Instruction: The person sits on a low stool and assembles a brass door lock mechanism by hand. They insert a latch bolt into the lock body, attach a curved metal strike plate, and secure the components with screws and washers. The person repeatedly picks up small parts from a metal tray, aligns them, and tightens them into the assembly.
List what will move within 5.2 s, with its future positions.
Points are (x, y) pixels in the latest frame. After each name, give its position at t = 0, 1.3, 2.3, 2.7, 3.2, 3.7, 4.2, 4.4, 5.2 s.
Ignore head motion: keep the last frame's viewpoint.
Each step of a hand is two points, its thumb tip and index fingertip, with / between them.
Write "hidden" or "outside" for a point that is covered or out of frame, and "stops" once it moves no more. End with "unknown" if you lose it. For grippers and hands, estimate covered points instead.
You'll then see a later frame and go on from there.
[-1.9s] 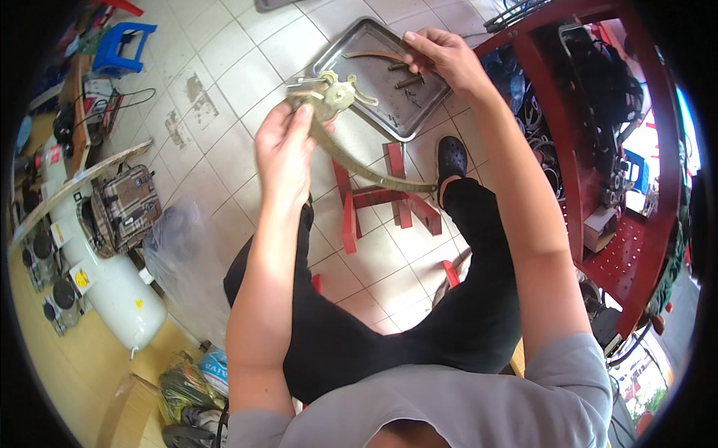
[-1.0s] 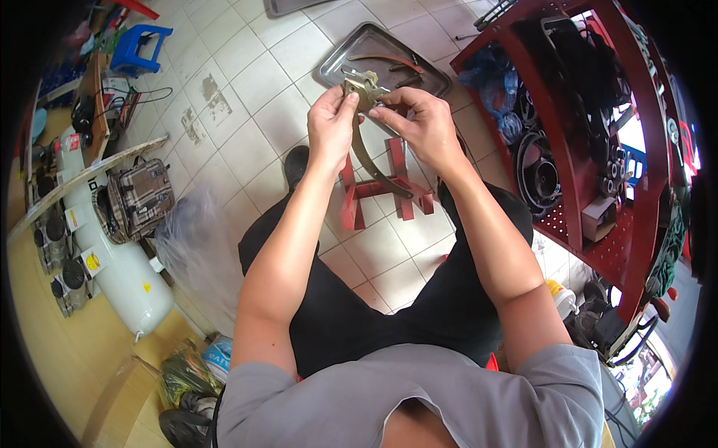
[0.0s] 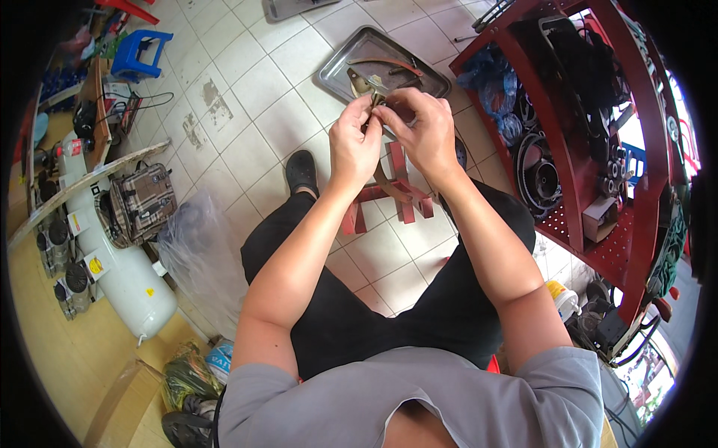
brass lock mechanism with curved arm: (369, 88) (297, 99) (301, 107) (322, 93) (349, 103) (346, 91) (354, 82) (360, 84) (369, 80)
left hand: (376, 113)/(376, 96) (291, 103)/(292, 95) (289, 118)/(290, 110) (310, 99)/(314, 91) (358, 109)/(360, 97) (360, 111)/(357, 96) (369, 107)/(363, 92) (373, 108)/(367, 93) (404, 108)/(377, 97)
right hand: (382, 114)/(392, 101) (426, 108)/(426, 105) (397, 120)/(393, 118) (386, 65)/(388, 57) (366, 122)/(374, 110) (367, 112)/(374, 100) (370, 111)/(382, 109) (372, 108)/(387, 106) (414, 92)/(392, 94)

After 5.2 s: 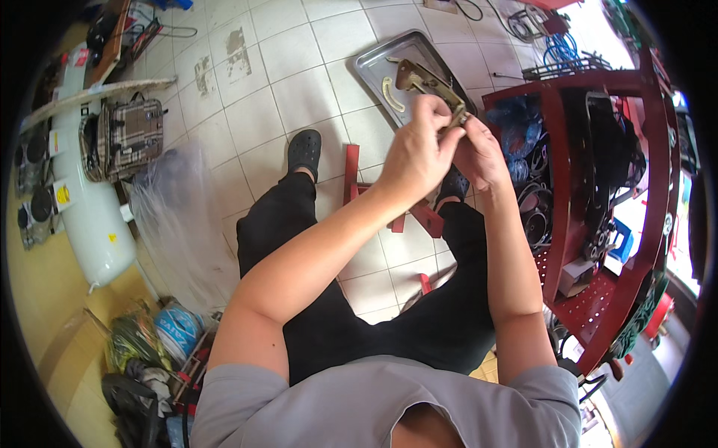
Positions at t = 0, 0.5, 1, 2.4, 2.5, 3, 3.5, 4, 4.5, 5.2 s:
brass lock mechanism with curved arm: (435, 90) (444, 87) (430, 109) (394, 63) (392, 64) (408, 65) (416, 63) (417, 73) (379, 73) (362, 76)
left hand: (461, 130)/(440, 110) (479, 147)/(463, 121) (429, 97)/(426, 89) (345, 55)/(362, 53) (352, 58)/(369, 56) (361, 61)/(387, 55) (365, 61)/(391, 63) (380, 70)/(397, 65) (362, 64)/(367, 63) (341, 66)/(345, 67)
right hand: (471, 118)/(448, 111) (504, 119)/(472, 111) (450, 99)/(435, 96) (513, 94)/(495, 101) (501, 90)/(475, 98) (508, 89)/(485, 82) (507, 93)/(482, 82) (506, 93)/(481, 96) (548, 98)/(517, 88) (573, 117)/(537, 89)

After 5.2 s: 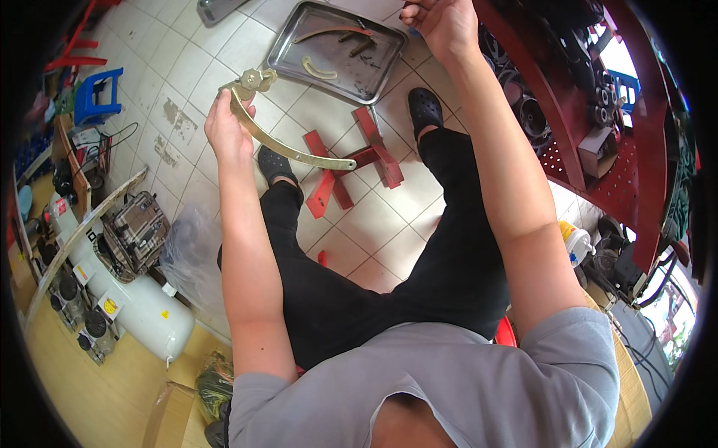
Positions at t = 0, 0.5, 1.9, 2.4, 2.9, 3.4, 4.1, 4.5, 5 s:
brass lock mechanism with curved arm: (249, 85) (248, 86) (279, 70) (285, 77) (245, 98) (247, 105) (257, 110) (256, 109) (251, 94)
left hand: (225, 91)/(232, 88) (226, 90)/(234, 87) (252, 73)/(257, 67) (260, 74)/(265, 65) (232, 102)/(235, 91) (224, 127)/(223, 113) (244, 138)/(241, 123) (244, 138)/(241, 124) (227, 118)/(230, 97)
right hand: outside outside (312, 60)/(308, 43) (302, 79)/(306, 76) (382, 66)/(383, 65) (366, 85)/(372, 82) (362, 84)/(369, 83) (363, 86)/(368, 85) (358, 70)/(360, 66)

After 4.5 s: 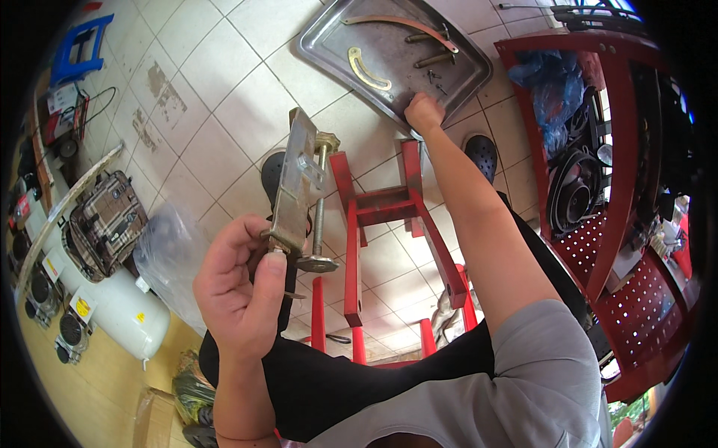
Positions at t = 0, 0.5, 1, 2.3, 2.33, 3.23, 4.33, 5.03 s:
brass lock mechanism with curved arm: (296, 193) (321, 255) outside (402, 392) (396, 393) (412, 358) (408, 355) (417, 354)
small metal nut: hidden (427, 89) hidden hidden hidden (418, 371) (420, 359) (420, 360)
left hand: (274, 258)/(265, 220) (262, 305)/(259, 231) outside (404, 352)/(423, 341) (398, 348)/(419, 339) (402, 354)/(421, 341) (402, 358)/(420, 350) (405, 357)/(424, 346)
right hand: (413, 103)/(418, 101) (429, 97)/(429, 90) (445, 402)/(443, 382) outside outside (422, 380)/(427, 362) (424, 371)/(434, 348) (424, 371)/(433, 348)

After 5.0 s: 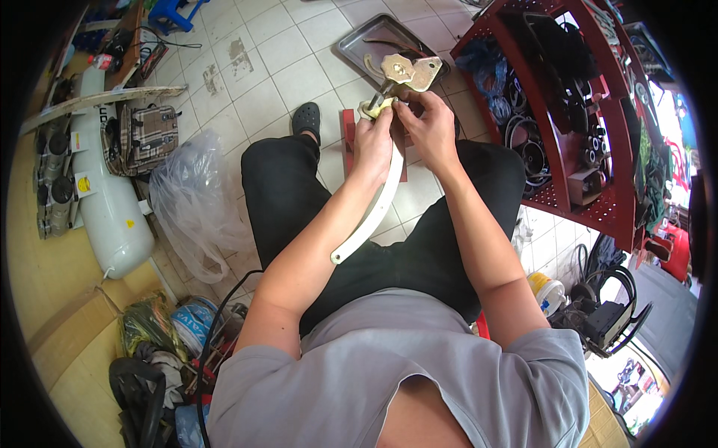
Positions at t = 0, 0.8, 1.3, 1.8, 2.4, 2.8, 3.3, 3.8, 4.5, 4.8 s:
brass lock mechanism with curved arm: (394, 90) (394, 89) (393, 89) (388, 88) (387, 88) (386, 88) (386, 88) (387, 89) (402, 91) (408, 95)

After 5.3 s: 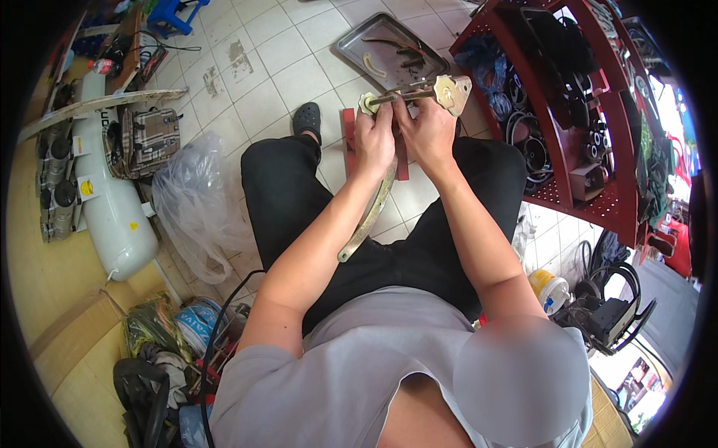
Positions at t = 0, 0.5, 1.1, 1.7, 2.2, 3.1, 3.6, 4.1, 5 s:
brass lock mechanism with curved arm: (412, 94) (408, 93) (408, 92) (421, 98) (438, 107) (435, 98) (426, 90) (438, 87) (412, 75)
left hand: (385, 105)/(393, 103) (384, 104)/(391, 103) (385, 104)/(394, 104) (389, 103)/(395, 108) (409, 102)/(398, 92) (403, 107)/(384, 84) (392, 106)/(370, 81) (375, 83)/(374, 75) (349, 66)/(349, 78)
right hand: (399, 102)/(407, 97) (398, 103)/(405, 97) (397, 102)/(406, 98) (401, 104)/(408, 95) (412, 96)/(409, 97) (449, 111)/(429, 115) (476, 85)/(461, 72) (501, 86)/(487, 71) (478, 66)/(463, 57)

